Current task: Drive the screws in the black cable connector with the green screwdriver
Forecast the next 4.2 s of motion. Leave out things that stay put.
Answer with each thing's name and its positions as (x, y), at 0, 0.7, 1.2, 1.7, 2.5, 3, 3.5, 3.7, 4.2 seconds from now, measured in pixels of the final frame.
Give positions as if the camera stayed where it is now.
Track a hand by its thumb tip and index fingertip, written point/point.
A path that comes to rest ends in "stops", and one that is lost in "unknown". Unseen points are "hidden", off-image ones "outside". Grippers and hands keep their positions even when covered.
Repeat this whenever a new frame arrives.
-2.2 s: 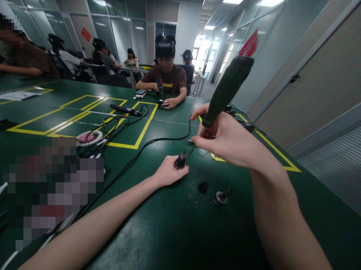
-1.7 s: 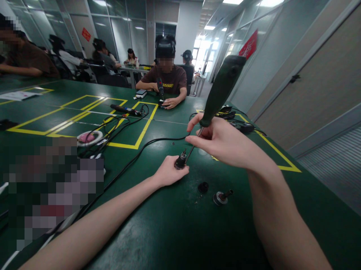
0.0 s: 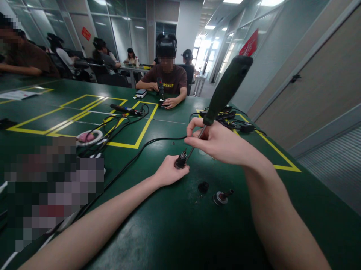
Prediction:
green screwdriver: (219, 103) (223, 104) (219, 103) (212, 102) (209, 100) (213, 101) (212, 101) (209, 102) (207, 100)
right hand: (187, 143)/(190, 140) (187, 146)/(190, 140) (186, 141)/(188, 139) (188, 145)/(191, 139) (190, 144)/(192, 139) (188, 126)/(190, 118) (183, 131)/(198, 108) (183, 133)/(198, 107) (183, 129)/(188, 124)

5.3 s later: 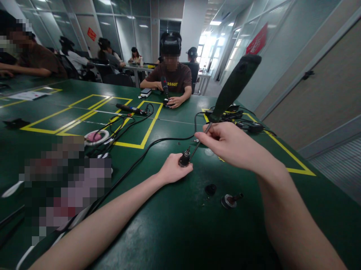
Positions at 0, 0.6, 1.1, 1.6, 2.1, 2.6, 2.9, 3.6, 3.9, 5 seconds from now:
right hand: (194, 135)/(215, 148) (196, 137)/(212, 147) (198, 139)/(212, 148) (190, 138)/(206, 148) (191, 139)/(208, 147) (191, 140)/(203, 146) (191, 141)/(206, 147) (192, 143)/(201, 149) (193, 142)/(197, 146) (190, 125)/(200, 129)

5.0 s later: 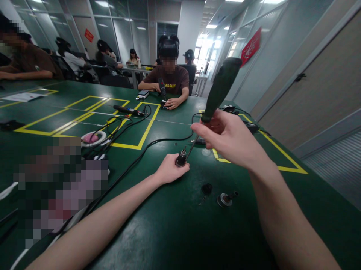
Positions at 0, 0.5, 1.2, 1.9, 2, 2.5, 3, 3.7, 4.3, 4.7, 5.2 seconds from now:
green screwdriver: (214, 100) (221, 104) (215, 101) (226, 102) (229, 104) (241, 112) (248, 114) (251, 115) (254, 114) (259, 116) (260, 118)
right hand: (185, 126)/(195, 129) (193, 120)/(201, 104) (196, 118)/(209, 82) (213, 103)/(240, 62) (224, 105)/(250, 70) (245, 91)/(262, 78) (270, 89)/(272, 90) (272, 99)/(278, 89) (291, 49)/(261, 100) (311, 37)/(269, 104) (308, 47)/(264, 106)

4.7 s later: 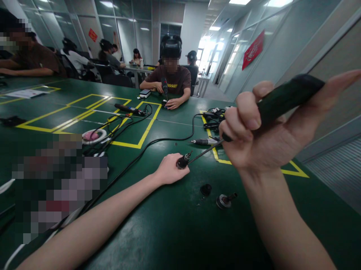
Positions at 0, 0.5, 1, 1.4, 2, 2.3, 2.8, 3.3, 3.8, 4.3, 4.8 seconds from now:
green screwdriver: (259, 115) (261, 116) (265, 117) (264, 117) (265, 118) (269, 120) (266, 119) (266, 118) (274, 121) (274, 121) (265, 118)
right hand: (315, 33)/(270, 103) (312, 43)/(265, 105) (311, 48)/(267, 109) (311, 42)/(270, 114) (307, 44)/(270, 116) unknown

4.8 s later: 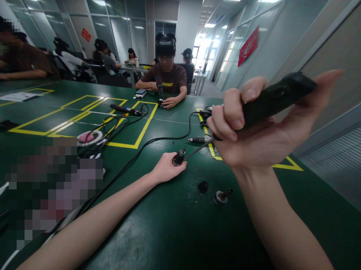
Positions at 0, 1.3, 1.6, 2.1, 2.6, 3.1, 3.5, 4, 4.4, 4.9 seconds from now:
green screwdriver: (252, 113) (238, 109) (238, 109) (239, 109) (238, 109) (237, 107) (239, 107) (237, 108) (236, 106) (231, 104)
round metal part with black stem: (221, 197) (221, 197) (225, 197) (236, 197) (239, 198) stops
left hand: (185, 163)/(177, 167) (223, 224)/(207, 177) (236, 220)/(215, 189) (234, 201)/(229, 189) (241, 220)/(216, 186) (180, 166)/(170, 172) (213, 211)/(193, 198) (235, 206)/(221, 200) (232, 191)/(214, 187) (185, 159)/(174, 147)
right hand: (284, 36)/(257, 107) (263, 44)/(238, 95) (303, 31)/(234, 94) unknown

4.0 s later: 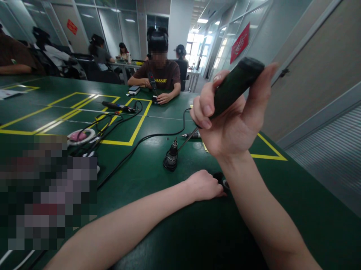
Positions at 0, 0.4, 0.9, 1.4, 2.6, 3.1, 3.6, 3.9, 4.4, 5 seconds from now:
green screwdriver: (220, 100) (220, 99) (217, 98) (215, 96) (225, 100) (227, 101) (215, 106) (215, 97) (210, 95) (228, 95)
left hand: (226, 196)/(213, 191) (222, 181)/(206, 179) (179, 154)/(168, 142) (182, 156)/(174, 159) (178, 157)/(171, 159) stops
right hand: (257, 28)/(218, 90) (319, 26)/(208, 83) (305, 27)/(213, 84) (284, 33)/(215, 83) unknown

